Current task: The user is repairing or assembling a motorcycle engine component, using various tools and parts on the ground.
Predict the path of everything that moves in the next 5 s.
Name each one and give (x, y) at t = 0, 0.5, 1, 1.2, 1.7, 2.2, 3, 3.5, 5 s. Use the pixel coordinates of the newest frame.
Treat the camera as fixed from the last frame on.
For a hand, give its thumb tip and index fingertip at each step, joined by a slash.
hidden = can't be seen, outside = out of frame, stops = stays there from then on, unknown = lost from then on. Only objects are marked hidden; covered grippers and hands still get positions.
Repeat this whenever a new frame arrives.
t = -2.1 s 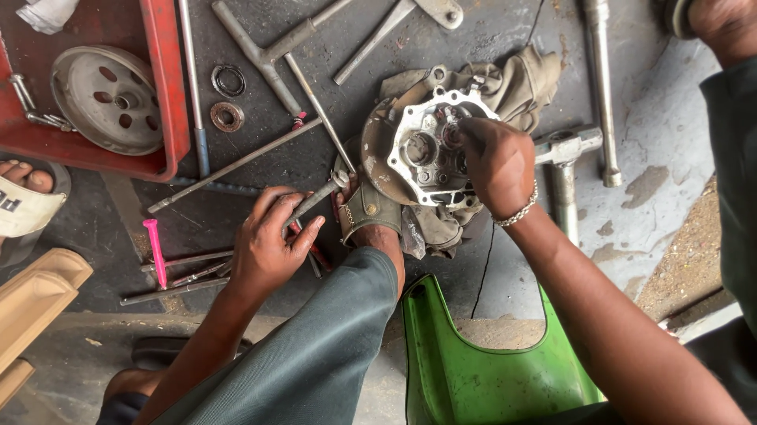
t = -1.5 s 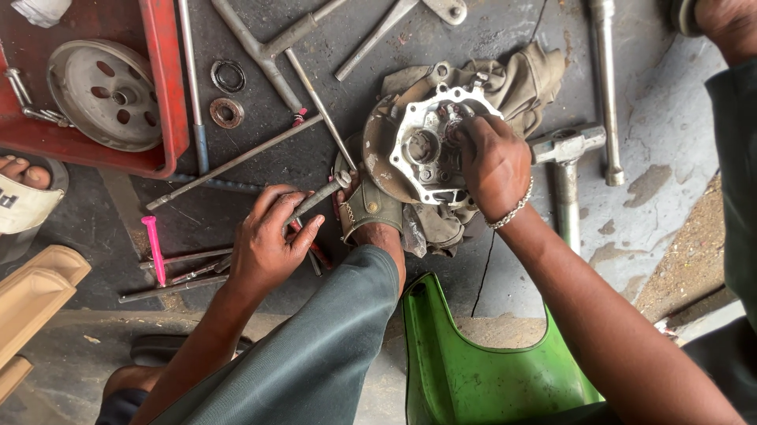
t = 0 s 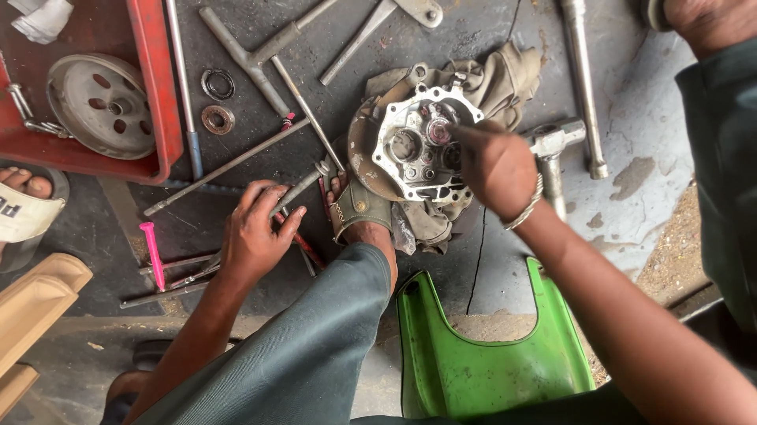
right hand: (468, 133)/(450, 125) (457, 155)/(437, 137) (450, 129)/(431, 122) (452, 129)/(435, 128) (470, 149)/(435, 134) (442, 137)/(441, 126) (452, 131)/(429, 123) (437, 126)/(441, 121) (435, 128)/(436, 121)

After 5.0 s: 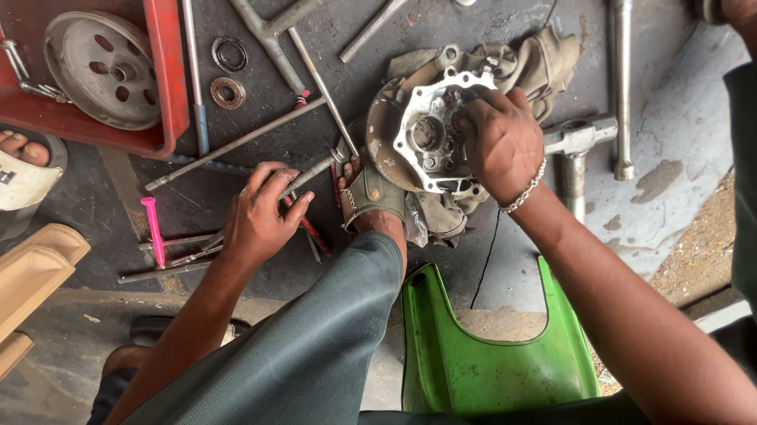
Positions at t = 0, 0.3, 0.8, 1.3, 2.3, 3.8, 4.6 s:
right hand: (466, 118)/(467, 111) (464, 118)/(469, 108) (491, 144)/(462, 123) (493, 122)/(490, 108) (487, 126)/(473, 111) (480, 122)/(478, 107) (472, 107)/(477, 103)

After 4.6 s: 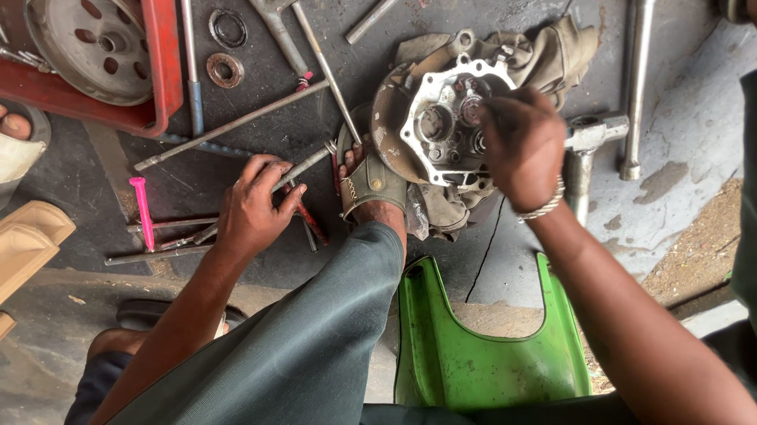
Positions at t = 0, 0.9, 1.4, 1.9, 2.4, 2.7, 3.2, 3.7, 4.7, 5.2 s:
short steel bolt-headed punch: (299, 169) (297, 169) (296, 168) (298, 167) (299, 165) (301, 163) (306, 152) (295, 148) (292, 93) (236, 150)
silver T-handle socket wrench: (254, 116) (254, 116) (254, 116) (254, 116) (254, 116) (254, 116) (254, 116) (254, 116) (254, 116) (281, 111)
left hand: (302, 189)/(288, 168) (299, 188)/(285, 167) (298, 188)/(284, 166) (300, 188)/(286, 165) (299, 192)/(287, 165) (298, 197)/(289, 161) (307, 182)/(294, 154) (293, 168)/(285, 151) (324, 112)/(306, 78) (311, 115)/(298, 100)
right hand: (484, 105)/(489, 102) (474, 112)/(479, 104) (471, 117)/(474, 108) (477, 108)/(480, 109) (476, 109)/(478, 106) (474, 127)/(472, 111) (469, 141)/(468, 113) (516, 139)/(514, 120) (509, 132)/(503, 120) (556, 139)/(566, 139)

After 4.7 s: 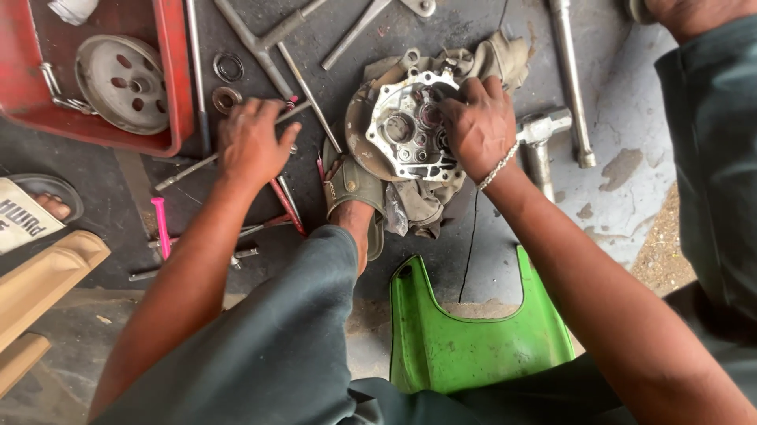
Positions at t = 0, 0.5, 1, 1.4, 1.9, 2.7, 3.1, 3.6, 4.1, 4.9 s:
short steel bolt-headed punch: (272, 120) (231, 174) (250, 192) (250, 192) (250, 192) (250, 192) (250, 192) (250, 192) hidden hidden
silver T-handle socket wrench: (211, 159) (256, 130) (225, 93) (220, 113) stops
red-handled T socket wrench: (285, 205) (285, 205) (285, 205) (285, 205) (271, 234) (284, 172) (346, 178) hidden hidden hidden
left hand: (295, 126)/(276, 101) (284, 129)/(272, 120) (238, 92)/(228, 64) (267, 219)/(247, 216) (284, 247)/(270, 228) (302, 130)/(294, 98) (326, 133)/(316, 102) outside unknown
right hand: (446, 112)/(439, 104) (486, 111)/(495, 110) (483, 170)/(491, 159) (489, 307)/(489, 269) (492, 288)/(488, 247) (498, 285)/(495, 249) (498, 284)/(495, 250) (498, 302)/(496, 260) (491, 274)/(491, 246) (551, 383)/(556, 324)

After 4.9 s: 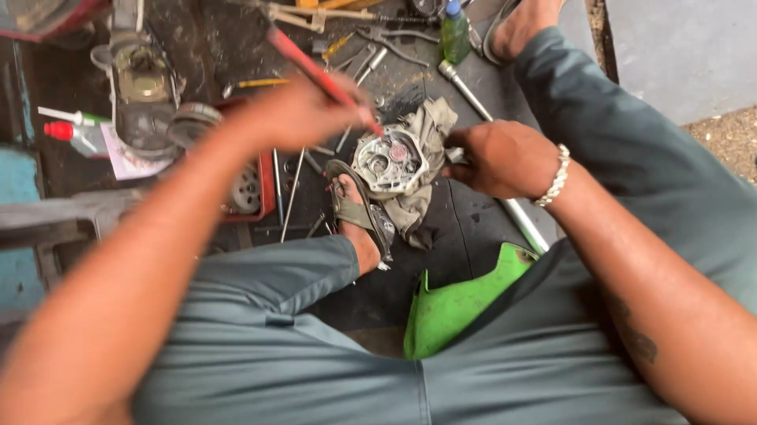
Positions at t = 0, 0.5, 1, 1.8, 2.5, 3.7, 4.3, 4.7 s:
red-handled T socket wrench: (322, 80) (379, 123) (388, 113) (390, 117) (392, 117) (394, 113) stops
steel-handled hammer: (515, 210) (506, 159) (508, 156) (513, 170) (503, 117) (467, 89) (448, 106) (469, 72)
left hand: (364, 117)/(366, 113) (414, 133)/(409, 129) (427, 120)/(415, 120) (427, 124)/(413, 124) (428, 125)/(419, 122) (430, 124)/(426, 122) (430, 127)/(423, 123) (426, 125)/(417, 120)
right hand: (444, 176)/(442, 148) (494, 166)/(517, 161) (501, 159)/(515, 151) (495, 160)/(515, 151) (473, 118)/(487, 102) (445, 100)/(476, 93) (432, 114)/(457, 97) (439, 78)/(461, 76)

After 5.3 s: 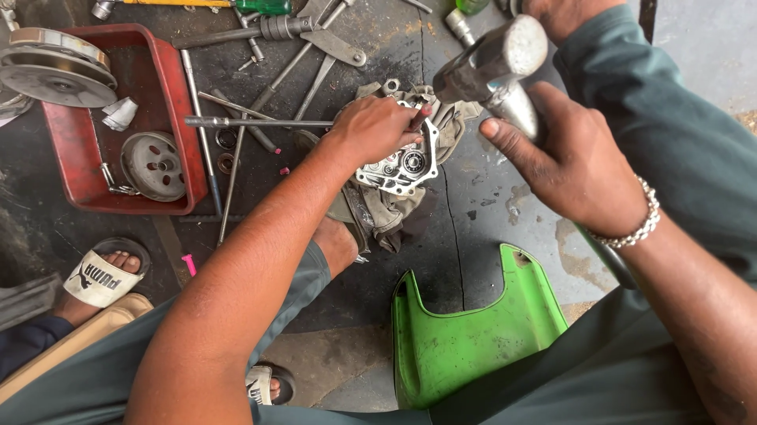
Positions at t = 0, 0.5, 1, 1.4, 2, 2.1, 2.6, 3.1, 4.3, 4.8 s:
steel-handled hammer: (518, 114) (504, 118) (501, 120) (503, 125) (502, 124) (530, 113) (520, 141) (511, 119) (567, 114) (527, 117)
left hand: (422, 141)/(404, 132) (424, 143)/(428, 124) (425, 143)/(421, 132) (425, 144)/(422, 133) (425, 143)/(420, 136) (427, 145)/(422, 137) (426, 147)/(420, 138) (425, 148)/(421, 138) (424, 133)/(418, 130) (434, 140)/(418, 133)
right hand: (487, 134)/(520, 129) (478, 138)/(515, 133) (474, 143)/(517, 140) (476, 148)/(517, 142) (485, 145)/(516, 140) (504, 132)/(531, 129) (496, 160)/(533, 151) (485, 137)/(519, 134) (536, 104)/(548, 122) (500, 131)/(536, 140)

